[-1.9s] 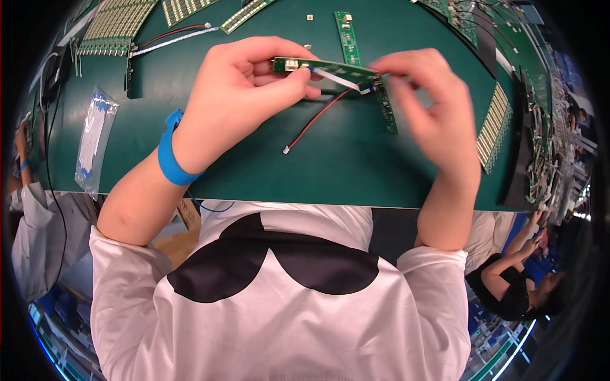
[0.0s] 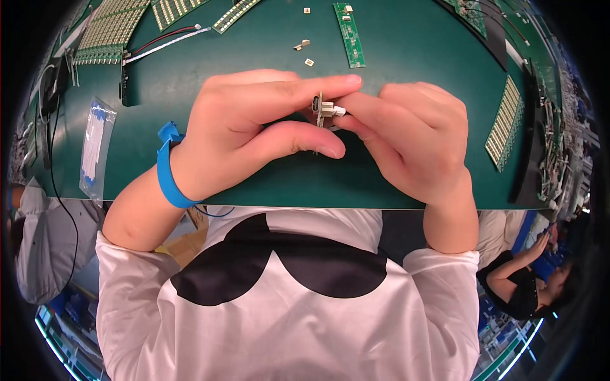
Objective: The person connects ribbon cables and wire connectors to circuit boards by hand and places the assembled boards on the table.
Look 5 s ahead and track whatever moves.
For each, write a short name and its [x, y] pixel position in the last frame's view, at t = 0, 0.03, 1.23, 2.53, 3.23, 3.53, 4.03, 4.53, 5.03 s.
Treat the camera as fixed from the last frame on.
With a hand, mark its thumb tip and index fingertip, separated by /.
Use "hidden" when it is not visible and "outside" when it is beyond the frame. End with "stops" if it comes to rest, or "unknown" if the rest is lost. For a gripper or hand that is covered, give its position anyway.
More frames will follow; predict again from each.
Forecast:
pair of green circuit boards with white ribbon and red-black wire: [322, 110] [324, 110] [329, 117] [540, 169] hidden hidden hidden hidden hidden
narrow green circuit board without cables: [350, 35] [350, 35] [350, 35] [350, 35] [350, 35] [350, 35] [343, 21] [326, 66] [327, 70]
left hand: [315, 156]/[352, 85] [317, 153]/[354, 84] [321, 147]/[352, 92] [294, 56]/[324, 69] [317, 79]/[333, 70] [318, 94]/[320, 89] [313, 72]/[284, 84] [313, 57]/[307, 89] [314, 57]/[314, 86]
right hand: [348, 123]/[350, 107] [348, 122]/[350, 105] [357, 132]/[364, 125] [548, 182]/[544, 172] [549, 174]/[555, 184] [437, 75]/[448, 84] [344, 41]/[356, 35] [332, 80]/[336, 51] [334, 84]/[347, 37]

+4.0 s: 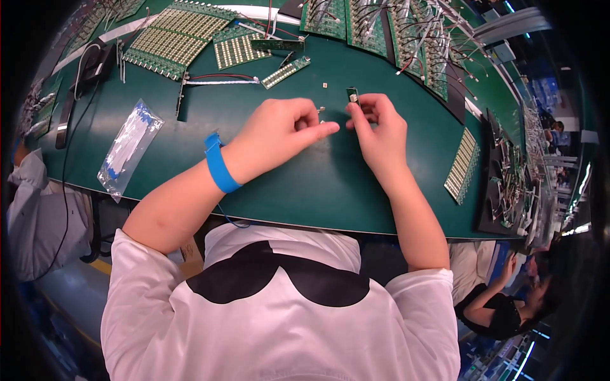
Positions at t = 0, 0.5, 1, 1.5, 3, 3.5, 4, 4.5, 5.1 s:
narrow green circuit board without cables: [354, 99] [342, 128] [342, 131] [359, 110] [346, 148] [329, 129] [336, 125] stops
left hand: [332, 129]/[310, 134] [334, 120]/[325, 139] [334, 120]/[330, 138] [321, 112]/[301, 125] [321, 137]/[325, 98] [192, 82]/[182, 66] [184, 73]/[176, 61] [185, 67]/[179, 55] [299, 113]/[306, 94]
right hand: [348, 110]/[356, 107] [340, 136]/[346, 117] [341, 139]/[353, 109] [366, 114]/[373, 108] [358, 126]/[349, 123] [347, 124]/[356, 123] [457, 210]/[452, 214] [476, 224]/[468, 223] [493, 244]/[483, 239]

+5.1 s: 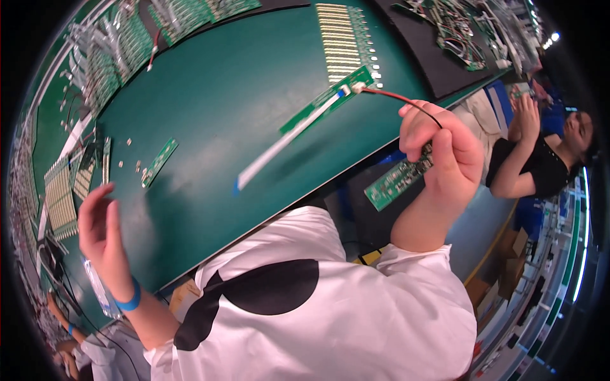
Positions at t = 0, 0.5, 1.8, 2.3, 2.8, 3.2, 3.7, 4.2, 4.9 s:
pair of green circuit boards with white ribbon and red-black wire: [356, 89] [214, 197] [179, 209] [173, 209] [212, 210] [227, 219] [232, 297] [218, 285] [184, 292]
left hand: [112, 205]/[105, 187] [192, 205]/[246, 190] [166, 223]/[212, 187] [169, 219]/[189, 173] [218, 224]/[221, 182] [168, 266]/[166, 244] [171, 272]/[199, 238] [151, 310]/[168, 243] [146, 334]/[132, 251]
right hand: [436, 127]/[412, 129] [316, 149]/[299, 197] [233, 90]/[229, 87] [238, 248]/[221, 221] [232, 186]/[218, 179] [232, 181]/[213, 169] [194, 205]/[173, 198] [253, 195]/[214, 170] [233, 193]/[212, 171]

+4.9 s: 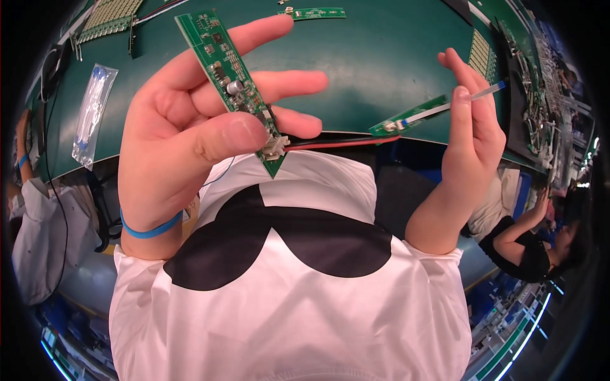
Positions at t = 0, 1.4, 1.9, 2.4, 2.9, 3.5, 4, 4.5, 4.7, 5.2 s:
pair of green circuit boards with white ribbon and red-black wire: [276, 141] [309, 105] [326, 102] [315, 97] [304, 103] [305, 99] [307, 98] [305, 98] [303, 95] [303, 92]
left hand: [262, 128]/[266, 37] [318, 184]/[315, 54] [337, 186]/[339, 60] [326, 108]/[338, 74] [327, 165]/[317, 85] [333, 158]/[322, 81] [336, 148]/[323, 81] [330, 152]/[322, 79] [323, 160]/[322, 82] [323, 155]/[321, 81]
right hand: [459, 86]/[449, 60] [384, 138]/[382, 115] [393, 133]/[380, 108] [389, 122]/[388, 110] [363, 119]/[356, 117] [364, 120]/[363, 115] [364, 122]/[361, 114] [359, 120]/[356, 113] [358, 118]/[353, 114] [354, 114]/[347, 110]

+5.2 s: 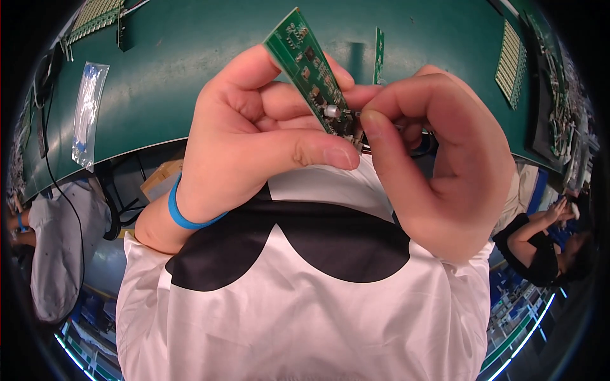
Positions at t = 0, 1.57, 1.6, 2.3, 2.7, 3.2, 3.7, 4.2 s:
pair of green circuit boards with white ribbon and red-black wire: [318, 90] [317, 92] [317, 91] [326, 64] [337, 70] [331, 76] [325, 73] [324, 74]
left hand: [344, 179]/[342, 74] [339, 169]/[333, 76] [339, 167]/[332, 76] [344, 148]/[330, 43] [342, 155]/[337, 52] [337, 162]/[333, 71] [335, 142]/[331, 65] [324, 139]/[335, 56]
right hand: [383, 118]/[376, 115] [369, 111]/[355, 102] [368, 110]/[355, 100] [375, 106]/[367, 81] [383, 114]/[372, 109] [379, 119]/[363, 114] [369, 113]/[360, 110] [390, 113]/[390, 109]

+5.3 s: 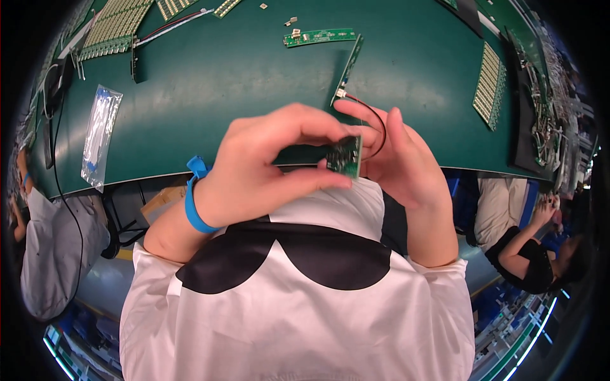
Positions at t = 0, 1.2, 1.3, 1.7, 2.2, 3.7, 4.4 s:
pair of green circuit boards with white ribbon and red-black wire: [346, 155] [384, 63] [394, 48] [418, 41] [345, 98] [372, 126] [382, 135]
left hand: [335, 176]/[340, 135] [345, 84]/[361, 89] [331, 84]/[345, 86] [313, 71]/[321, 57] [347, 102]/[343, 63] [295, 147]/[292, 87] [323, 175]/[342, 106]
right hand: [382, 106]/[341, 110] [394, 108]/[401, 83] [429, 86]/[411, 72] [474, 46]/[423, 53] [350, 44]/[361, 88] [452, 129]/[465, 102] [463, 94]/[450, 71]

